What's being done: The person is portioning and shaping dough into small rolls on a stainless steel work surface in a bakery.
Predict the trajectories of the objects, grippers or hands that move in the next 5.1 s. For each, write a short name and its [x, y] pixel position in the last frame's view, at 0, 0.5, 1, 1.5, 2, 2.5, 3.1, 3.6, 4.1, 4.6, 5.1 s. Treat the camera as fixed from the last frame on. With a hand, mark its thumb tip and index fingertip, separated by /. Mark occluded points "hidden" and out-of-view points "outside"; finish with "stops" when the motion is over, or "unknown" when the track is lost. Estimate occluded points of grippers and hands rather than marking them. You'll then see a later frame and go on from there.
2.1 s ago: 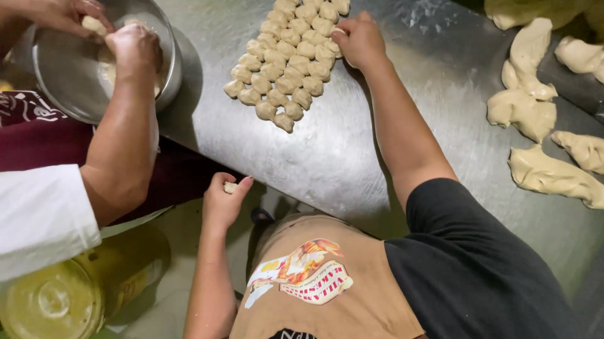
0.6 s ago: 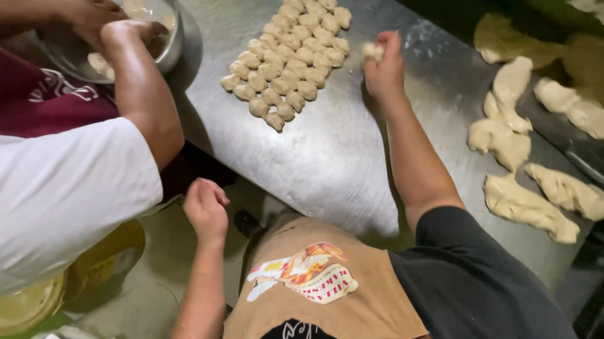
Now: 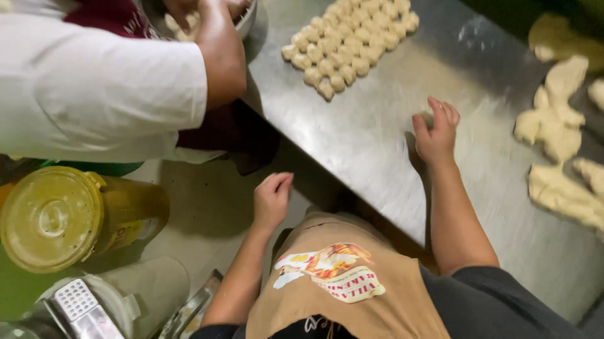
long dough strip: [566, 196] [566, 196] [566, 196] [566, 196] [566, 196] [566, 196] [563, 187] [400, 183] [398, 146] [386, 136] [391, 171]
left hand: [289, 178]/[293, 178] [348, 107]/[330, 81] [368, 84]/[354, 57] [386, 70]/[370, 47] [409, 56]/[388, 43] [426, 40]/[415, 25] [575, 202]/[564, 184] [389, 216]/[397, 184] [402, 176]/[407, 119] [382, 146]/[374, 97] [356, 187]/[348, 149]
right hand: [418, 117]/[429, 99] [494, 303]/[498, 298] [529, 272]/[558, 269] [529, 269]/[548, 267] [522, 259]/[548, 259] [521, 262]/[546, 260] [571, 201]/[583, 195] [407, 224]/[423, 188] [399, 123]/[409, 108] [388, 113]/[422, 99] [432, 198]/[453, 171]

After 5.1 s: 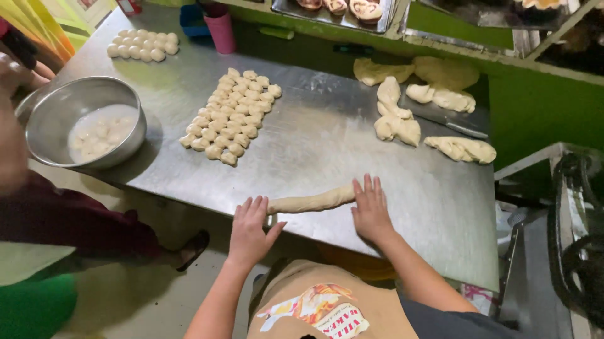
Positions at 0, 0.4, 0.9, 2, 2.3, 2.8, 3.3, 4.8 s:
long dough strip: [311, 202] [308, 197] [228, 193] [247, 174] [248, 179] [227, 196] [236, 184] [232, 194]
left hand: [286, 225]/[267, 198] [270, 193]/[263, 184] [275, 183]/[272, 180] [255, 153]/[240, 152] [250, 168]/[234, 133] [287, 196]/[289, 193] [257, 146]/[245, 147] [247, 160]/[241, 160]
right hand: [354, 209]/[355, 181] [345, 189]/[342, 176] [265, 174]/[254, 167] [272, 84]/[271, 87] [264, 139]/[258, 152] [260, 181]/[275, 180] [264, 156]/[263, 168] [231, 195]/[242, 202]

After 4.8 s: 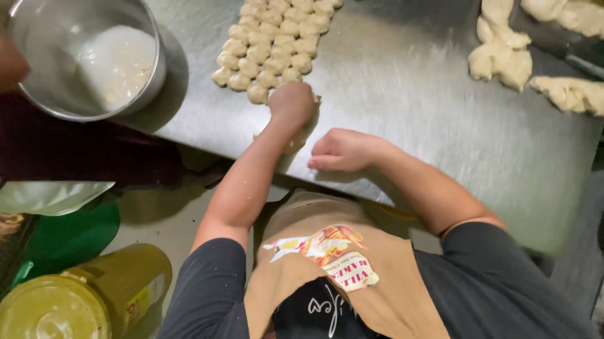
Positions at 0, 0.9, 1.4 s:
long dough strip: [294, 143] [316, 139] [316, 139]
small dough piece: hidden [418, 110] [434, 158]
left hand: [314, 102]/[303, 99] [264, 104]/[216, 70] [280, 125]/[240, 86]
right hand: [313, 160]/[325, 166] [413, 112]/[414, 102] [430, 157]/[436, 149]

